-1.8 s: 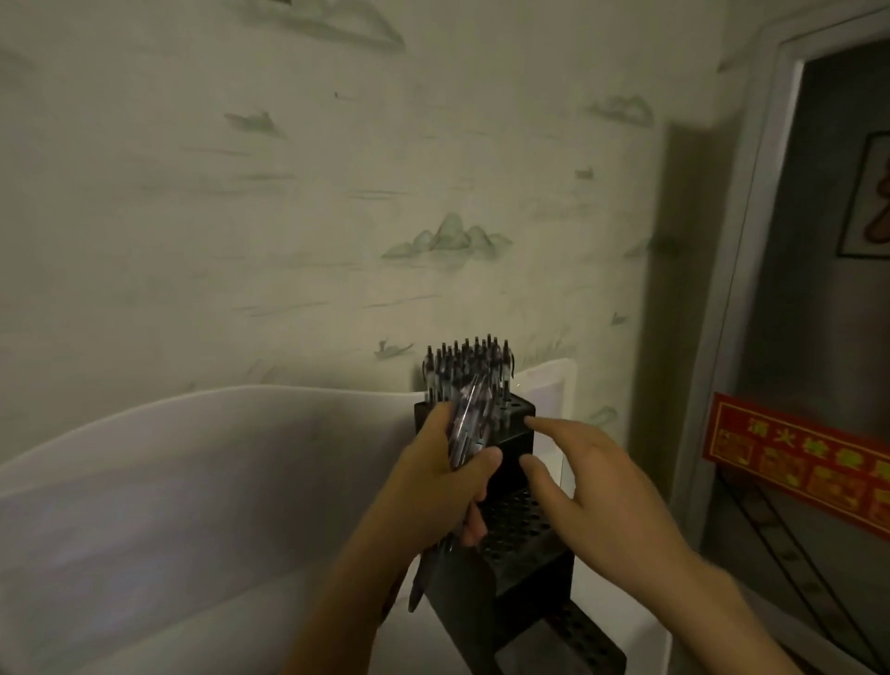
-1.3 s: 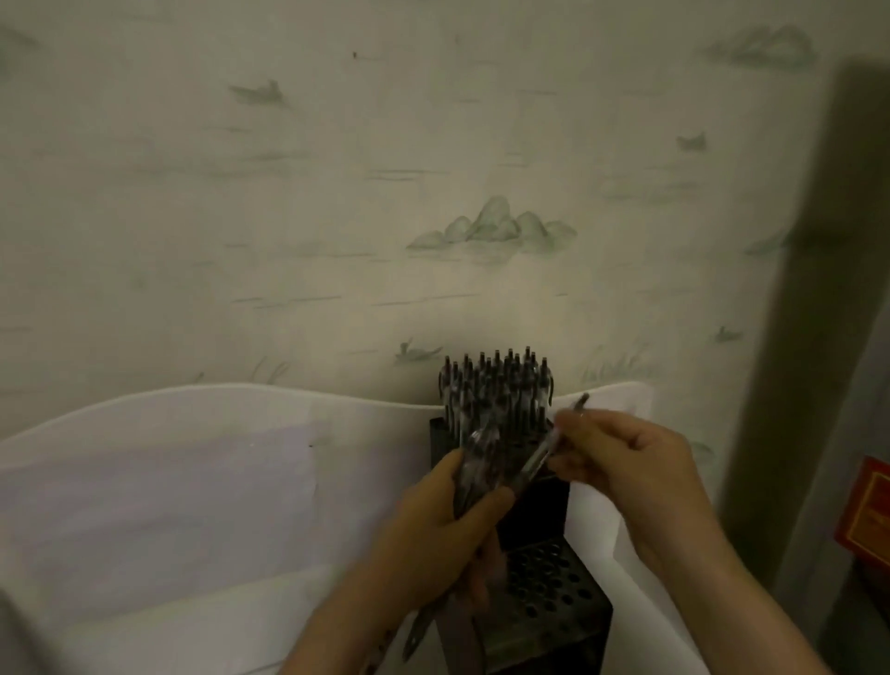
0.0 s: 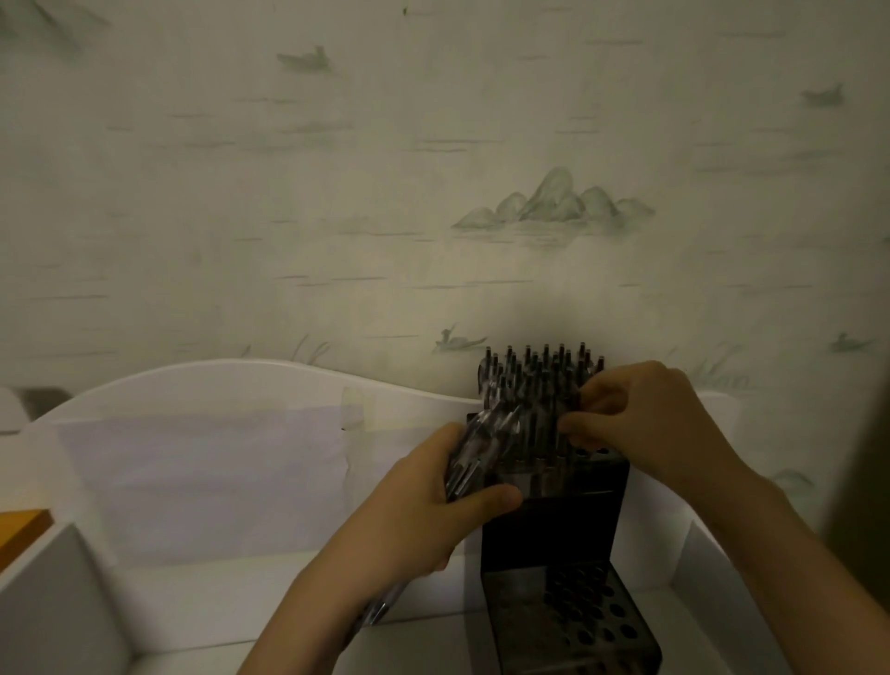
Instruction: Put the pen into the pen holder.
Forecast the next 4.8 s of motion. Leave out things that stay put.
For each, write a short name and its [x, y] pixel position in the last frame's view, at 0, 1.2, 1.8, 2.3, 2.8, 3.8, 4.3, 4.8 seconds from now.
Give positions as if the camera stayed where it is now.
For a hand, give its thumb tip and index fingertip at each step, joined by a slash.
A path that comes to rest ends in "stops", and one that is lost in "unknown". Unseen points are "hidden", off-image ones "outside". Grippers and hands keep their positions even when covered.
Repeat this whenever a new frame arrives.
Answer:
bunch of black pens: [470, 466] [491, 468] [495, 478] [531, 489] [511, 473] [482, 489] [476, 521] [457, 546]
black gel pen: hidden [609, 391] [592, 411] hidden hidden hidden hidden hidden
black gel pen: hidden hidden hidden [561, 468] [637, 412] [606, 414] stops
left hand: [520, 483]/[503, 453] [509, 480]/[527, 459] [510, 483]/[541, 454] [560, 489]/[589, 476] [530, 477]/[557, 479] [491, 497]/[522, 490] [495, 522]/[513, 523] [478, 545]/[492, 548]
right hand: [556, 426]/[570, 403] [626, 363]/[624, 355] [594, 424]/[604, 413] [595, 463]/[580, 452] [674, 385]/[668, 370] [610, 415]/[624, 389] [520, 490]/[502, 474] [508, 503]/[492, 485]

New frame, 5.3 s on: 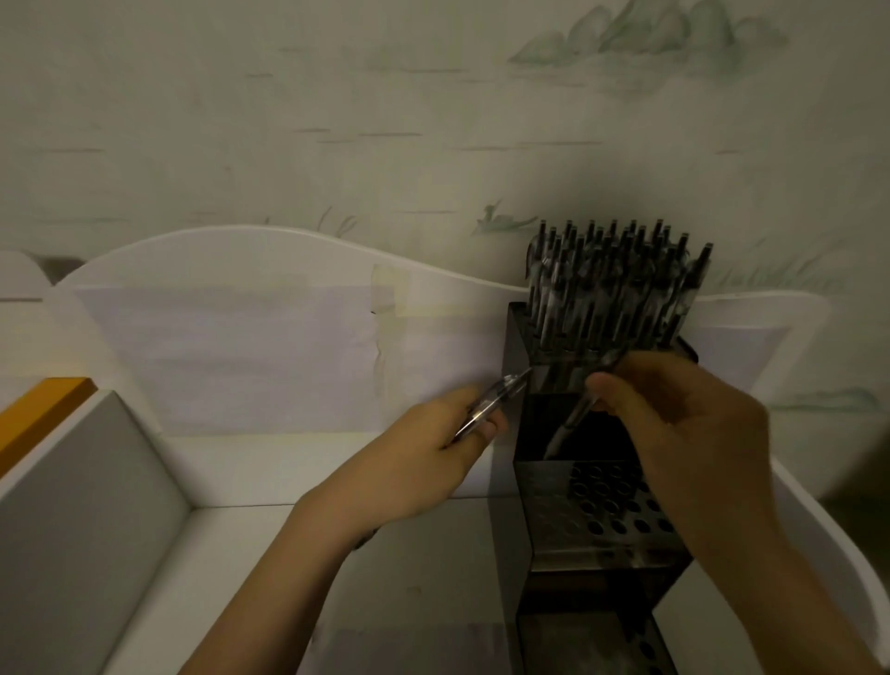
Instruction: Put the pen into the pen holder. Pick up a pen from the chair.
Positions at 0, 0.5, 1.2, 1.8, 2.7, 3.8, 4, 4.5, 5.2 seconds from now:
bunch of black pens: [473, 420] [470, 422] [504, 452] hidden hidden hidden hidden hidden hidden
black gel pen: [578, 411] [532, 450] [537, 448] [542, 447] [542, 447] [542, 447] [542, 447] hidden hidden
black gel pen: hidden hidden [535, 426] [576, 439] hidden [562, 450] [562, 450] hidden hidden
black gel pen: hidden hidden hidden [494, 447] [535, 441] [587, 450] [581, 452] hidden hidden
left hand: [492, 420]/[505, 428] [488, 422]/[503, 431] [527, 451]/[532, 464] [486, 460]/[520, 455] [546, 468]/[540, 436] [541, 470]/[523, 399] [553, 484]/[531, 410] [431, 561]/[398, 463] unknown
right hand: [594, 382]/[594, 371] [528, 441]/[536, 427] [573, 414]/[559, 404] [587, 416]/[585, 401] [555, 447]/[554, 437] [587, 429]/[589, 427] [591, 448]/[588, 450] [442, 572]/[429, 475] unknown

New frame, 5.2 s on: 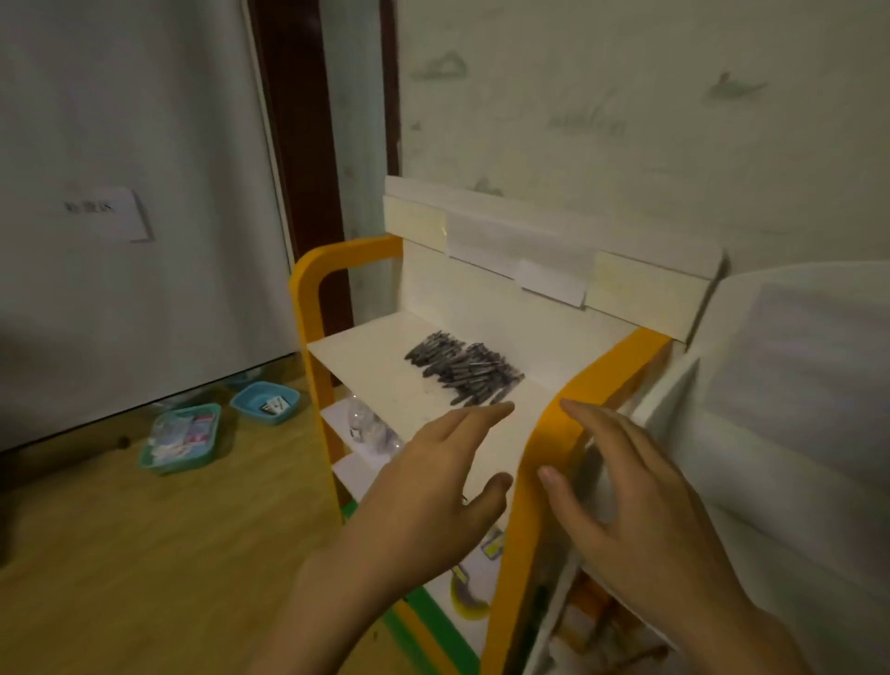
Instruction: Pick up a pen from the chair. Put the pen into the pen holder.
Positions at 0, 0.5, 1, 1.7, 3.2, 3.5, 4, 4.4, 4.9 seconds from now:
bunch of black pens: hidden [428, 345] [428, 345] [431, 343] [422, 280] [446, 252] [613, 314] outside outside
left hand: [506, 463]/[509, 386] [373, 353]/[377, 304] [413, 299]/[416, 274] [441, 344]/[429, 337] [429, 280]/[430, 278] [453, 255]/[448, 258] [637, 333]/[645, 331] outside outside
right hand: [534, 467]/[549, 395] [398, 355]/[422, 320] [430, 304]/[450, 291] [442, 321]/[462, 315] [432, 285]/[458, 280] [449, 271]/[482, 258] [633, 390]/[741, 363] unknown

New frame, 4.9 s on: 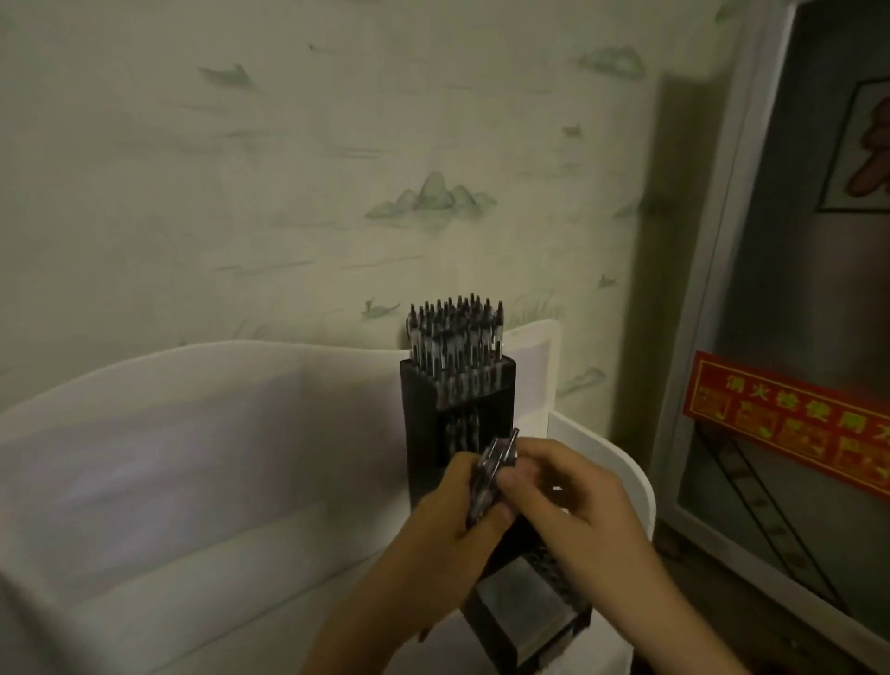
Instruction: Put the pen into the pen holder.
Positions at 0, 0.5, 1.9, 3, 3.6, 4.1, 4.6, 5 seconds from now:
bunch of black pens: [485, 483] [475, 438] [469, 430] [489, 422] hidden hidden hidden hidden
black gel pen: [506, 455] [527, 383] hidden hidden hidden hidden hidden hidden
black gel pen: hidden hidden hidden [497, 402] [528, 377] [521, 398] [518, 410] hidden
left hand: [513, 494]/[512, 474] [493, 432]/[495, 431] [486, 422]/[497, 424] [503, 419]/[523, 422] [490, 422]/[493, 438] [487, 420]/[486, 440] [487, 420]/[489, 441] [484, 434]/[487, 449]
right hand: [505, 473]/[493, 448] [554, 360]/[547, 351] [525, 373]/[523, 364] [504, 405]/[501, 396] [535, 362]/[535, 359] [522, 378]/[522, 375] [516, 397]/[517, 391] [508, 407]/[511, 391]

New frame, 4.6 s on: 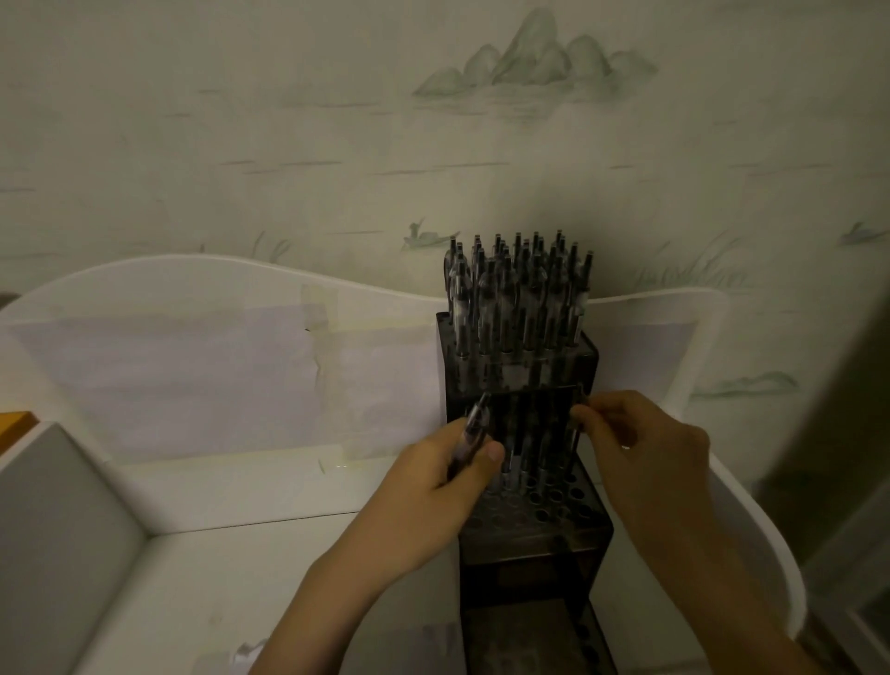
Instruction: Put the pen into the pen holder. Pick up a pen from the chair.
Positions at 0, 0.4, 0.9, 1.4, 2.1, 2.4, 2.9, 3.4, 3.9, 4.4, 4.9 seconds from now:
left hand: [499, 444]/[485, 479] [493, 459]/[489, 483] [457, 460]/[459, 458] [436, 466]/[418, 397] [403, 487]/[378, 410] [258, 580]/[210, 493] outside unknown
right hand: [579, 411]/[583, 403] [546, 430]/[562, 405] [515, 402]/[513, 389] [481, 440]/[480, 428] [405, 482]/[398, 413] [258, 578]/[245, 469] outside unknown

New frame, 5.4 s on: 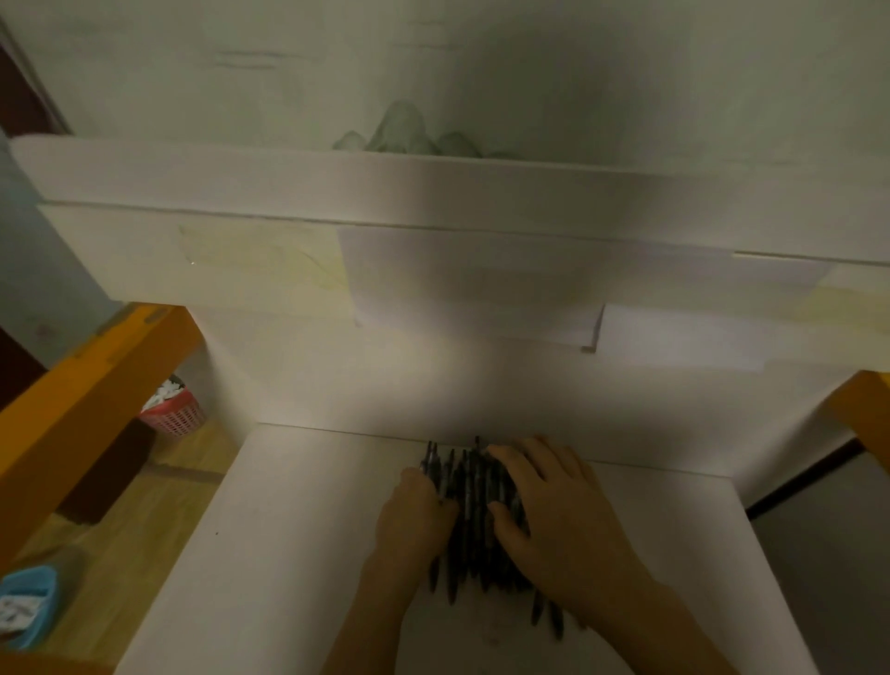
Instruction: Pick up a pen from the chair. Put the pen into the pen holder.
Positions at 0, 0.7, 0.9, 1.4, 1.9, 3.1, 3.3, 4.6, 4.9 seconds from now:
bunch of black pens: [435, 484] [435, 492] [444, 492] [696, 465] hidden outside outside outside outside
left hand: [453, 492]/[431, 487] [457, 497]/[446, 495] [464, 494]/[458, 487] [756, 487]/[746, 495] unknown
right hand: [496, 505]/[495, 452] [518, 526]/[522, 458] [542, 536]/[547, 464] [854, 581]/[887, 463] unknown

